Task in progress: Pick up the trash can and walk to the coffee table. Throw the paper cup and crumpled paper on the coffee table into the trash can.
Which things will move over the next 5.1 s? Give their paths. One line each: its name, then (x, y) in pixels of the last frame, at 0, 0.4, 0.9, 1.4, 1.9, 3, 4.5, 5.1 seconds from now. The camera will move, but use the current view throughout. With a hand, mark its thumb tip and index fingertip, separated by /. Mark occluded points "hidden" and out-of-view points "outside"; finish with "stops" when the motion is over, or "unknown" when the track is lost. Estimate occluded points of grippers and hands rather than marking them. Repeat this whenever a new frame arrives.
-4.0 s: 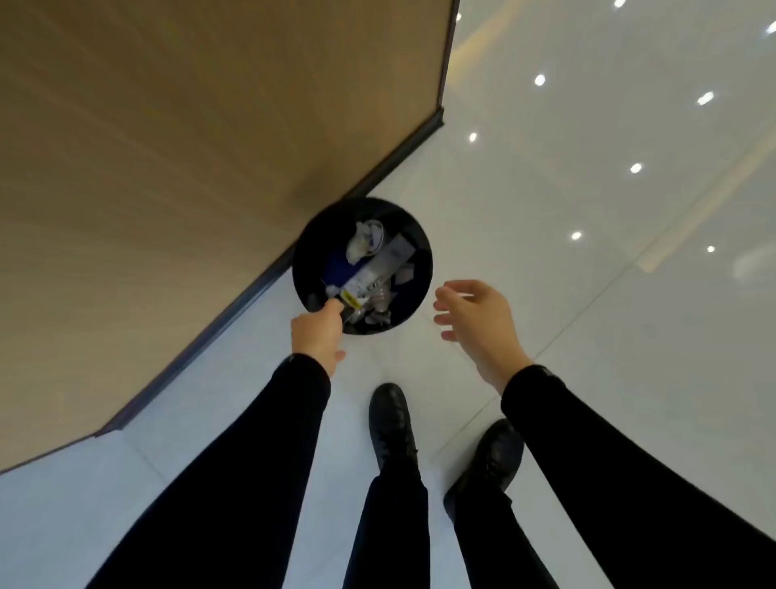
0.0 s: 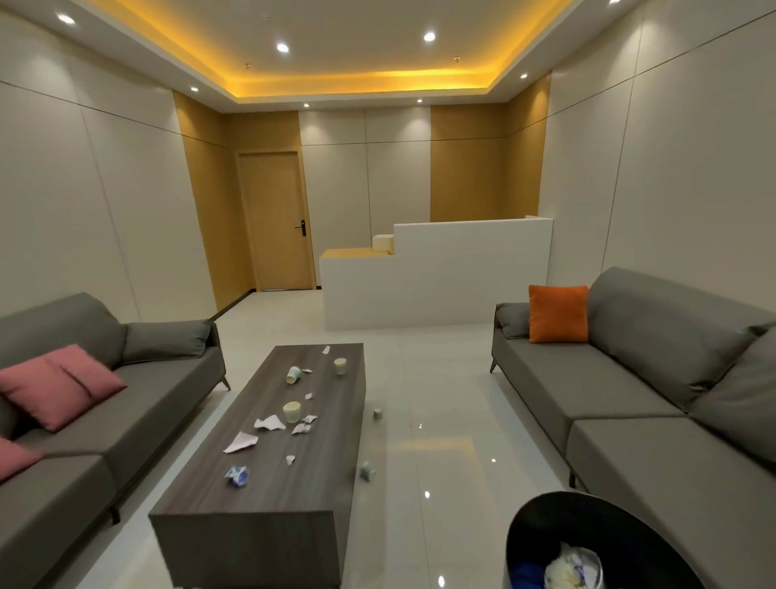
black round trash can: hidden hidden hidden hidden (397, 362) (403, 445) (394, 460) (394, 460)
blue and white paper cup: (292, 412) (292, 412) (292, 412) (292, 412) (292, 412) (292, 412) (292, 412) (306, 389)

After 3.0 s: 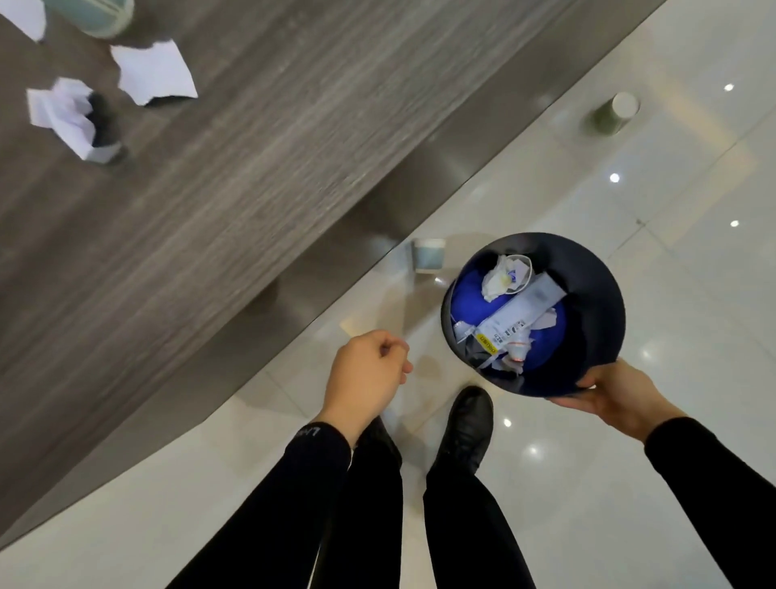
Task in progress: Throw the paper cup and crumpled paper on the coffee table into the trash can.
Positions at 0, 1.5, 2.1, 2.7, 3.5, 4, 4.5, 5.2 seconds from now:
black round trash can: (533, 315) (485, 316) stops
blue and white paper cup: (97, 12) (97, 12) outside outside outside outside outside outside
left hand: (398, 346)/(412, 354) outside outside outside outside outside outside outside
right hand: (582, 392)/(564, 354) outside outside outside outside outside outside outside

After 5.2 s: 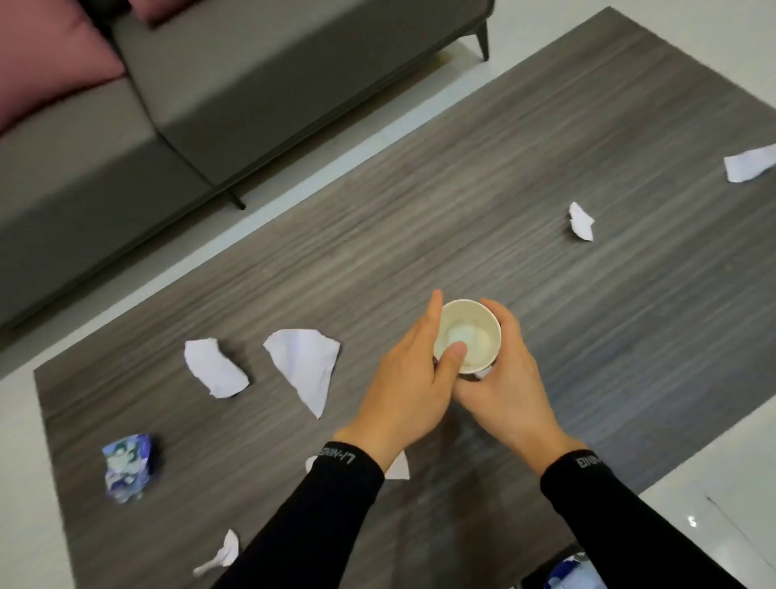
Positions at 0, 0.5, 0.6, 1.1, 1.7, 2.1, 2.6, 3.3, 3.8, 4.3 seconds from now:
blue and white paper cup: (468, 346) (553, 434) (636, 543) outside outside outside hidden hidden hidden hidden
blue and white paper cup: (467, 341) (554, 432) (637, 542) outside outside outside hidden hidden hidden hidden
blue and white paper cup: (467, 335) (557, 435) (642, 548) outside outside outside hidden hidden hidden hidden
crumpled blue wrapper: (127, 466) (127, 466) (127, 466) (127, 466) (127, 466) (127, 466) (127, 446) (300, 512) stops
small twisted white paper scrap: (219, 554) (219, 554) (219, 554) (219, 554) (223, 553) (253, 535) stops
left hand: (462, 341)/(439, 286) (525, 477)/(541, 451) outside (511, 543)/(519, 534) (203, 557)/(182, 540) (189, 496)/(182, 476) (156, 431)/(123, 422) (275, 386)/(262, 361) (513, 314)/(509, 307) (493, 308)/(469, 265)
right hand: (431, 372)/(464, 304) (517, 529)/(583, 475) outside outside (315, 476)/(361, 419) (328, 433)/(345, 396) (323, 441)/(327, 385) (330, 394)/(331, 357) (597, 273)/(603, 239) (591, 231)/(593, 198)

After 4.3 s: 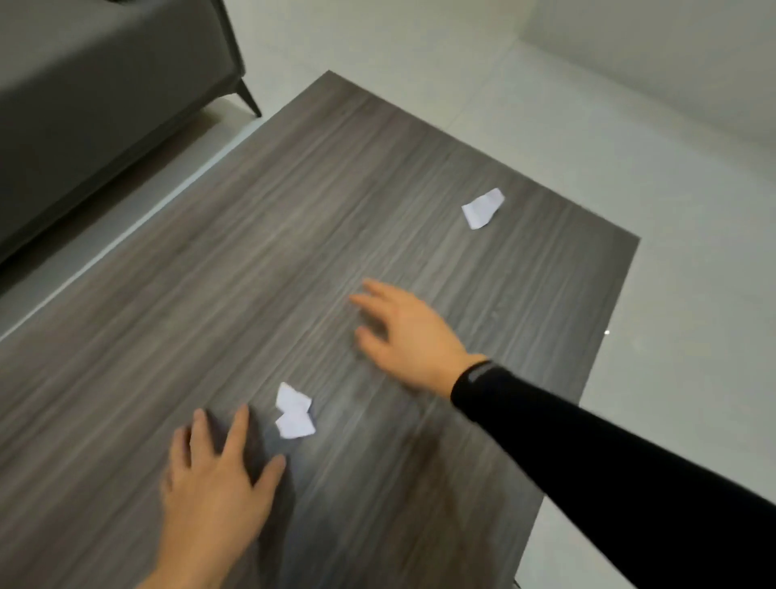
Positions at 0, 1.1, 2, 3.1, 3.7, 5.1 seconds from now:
small flat white paper scrap: (483, 208) (145, 571) outside stops
left hand: (281, 456)/(239, 405) outside/(91, 572) outside outside outside outside
right hand: (357, 329)/(352, 287) outside/(137, 546) outside outside outside outside

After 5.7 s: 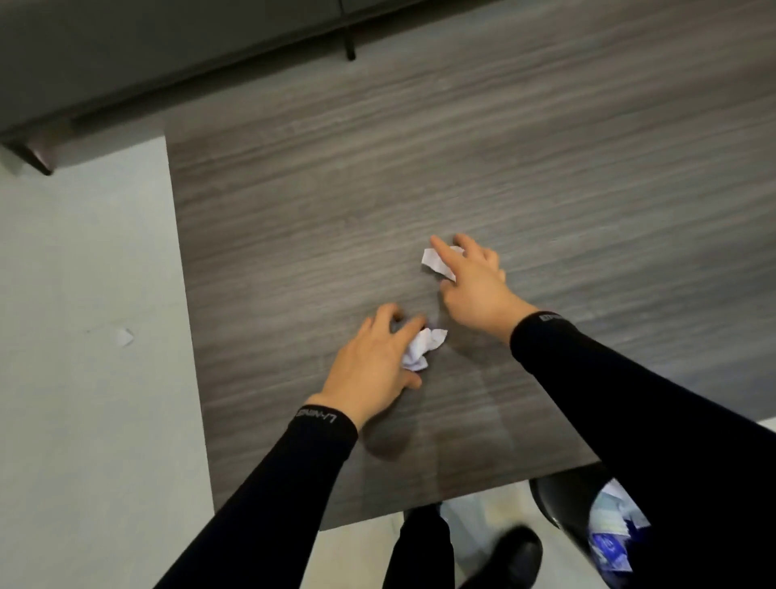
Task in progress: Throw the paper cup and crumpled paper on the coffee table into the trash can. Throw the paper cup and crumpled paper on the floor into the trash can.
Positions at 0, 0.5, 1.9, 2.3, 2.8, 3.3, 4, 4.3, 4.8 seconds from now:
black round trash can: (588, 516) (588, 516) (638, 518) outside outside outside stops
blue and white paper cup: (607, 516) hidden (615, 505) outside outside outside stops
blue and white paper cup: (607, 523) hidden (617, 514) outside outside stops
blue and white paper cup: (609, 531) hidden (619, 523) outside outside stops
blue and white paper cup: (560, 414) (560, 414) (560, 414) (560, 414) (560, 414) (560, 414) (595, 401) outside outside
crumpled blue wrapper: (611, 551) (611, 551) (621, 550) outside outside outside stops
crumpled white paper: (423, 347) (509, 277) hidden hidden hidden hidden hidden hidden hidden
small flat white paper scrap: (439, 261) (515, 271) hidden hidden hidden hidden hidden hidden hidden
left hand: (416, 370)/(423, 314) (508, 284)/(514, 261) (673, 544)/(662, 505) outside outside (730, 484)/(718, 464) (624, 422)/(598, 405) outside outside
right hand: (448, 283)/(431, 238) (513, 274)/(494, 278) outside/(717, 578) outside outside outside (675, 437)/(662, 422) (722, 460)/(705, 448) outside

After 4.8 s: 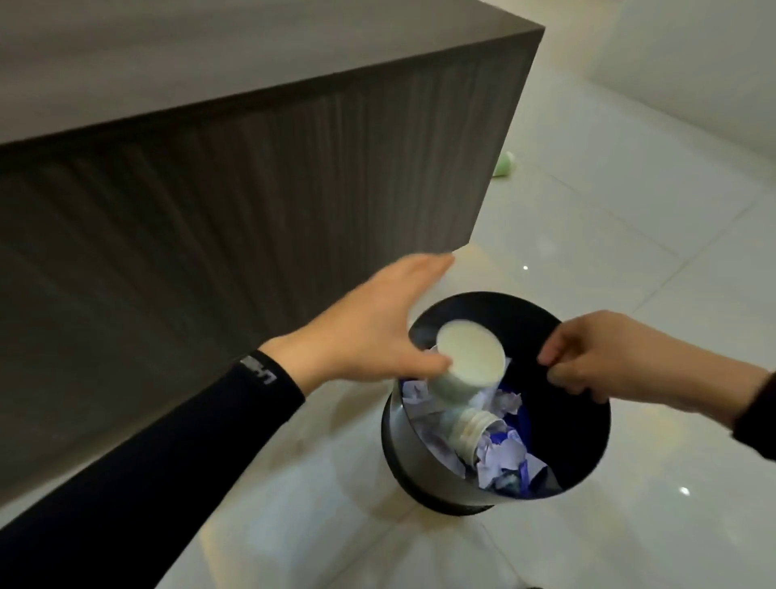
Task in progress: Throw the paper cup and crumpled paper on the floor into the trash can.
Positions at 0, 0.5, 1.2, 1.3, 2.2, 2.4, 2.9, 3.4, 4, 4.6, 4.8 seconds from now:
black round trash can: (500, 401) (500, 401) (500, 401) (500, 401) outside outside outside outside (475, 26) (470, 75) (472, 74)
blue and white paper cup: (467, 430) (467, 430) (467, 430) (467, 430) outside outside outside outside (488, 42) (481, 87) (482, 85)
blue and white paper cup: (475, 434) (475, 434) (475, 434) (475, 434) outside outside outside outside (491, 39) (483, 85) (484, 83)
blue and white paper cup: (485, 438) (485, 438) (485, 438) (485, 438) outside outside outside outside (494, 37) (484, 83) (485, 81)
blue and white paper cup: (467, 359) (475, 373) (475, 373) (475, 373) outside outside outside outside (466, 29) (463, 74) (465, 72)
green and white paper cup: (408, 339) (408, 339) (441, 260) (478, 324) (756, 68) outside outside outside (463, 21) (461, 77) (461, 78)
crumpled blue wrapper: (512, 459) (512, 459) (512, 459) (512, 459) outside outside outside outside (498, 32) (486, 75) (487, 74)
left hand: (454, 354)/(453, 257) (402, 352)/(418, 304) (444, 301)/(431, 225) (471, 363)/(471, 273) outside outside outside outside (484, 30)/(474, 37) (508, 138)/(482, 150) (512, 152)/(488, 160)
right hand: (552, 376)/(542, 374) (515, 390)/(506, 382) (534, 368)/(522, 361) (555, 372)/(542, 366) outside unknown

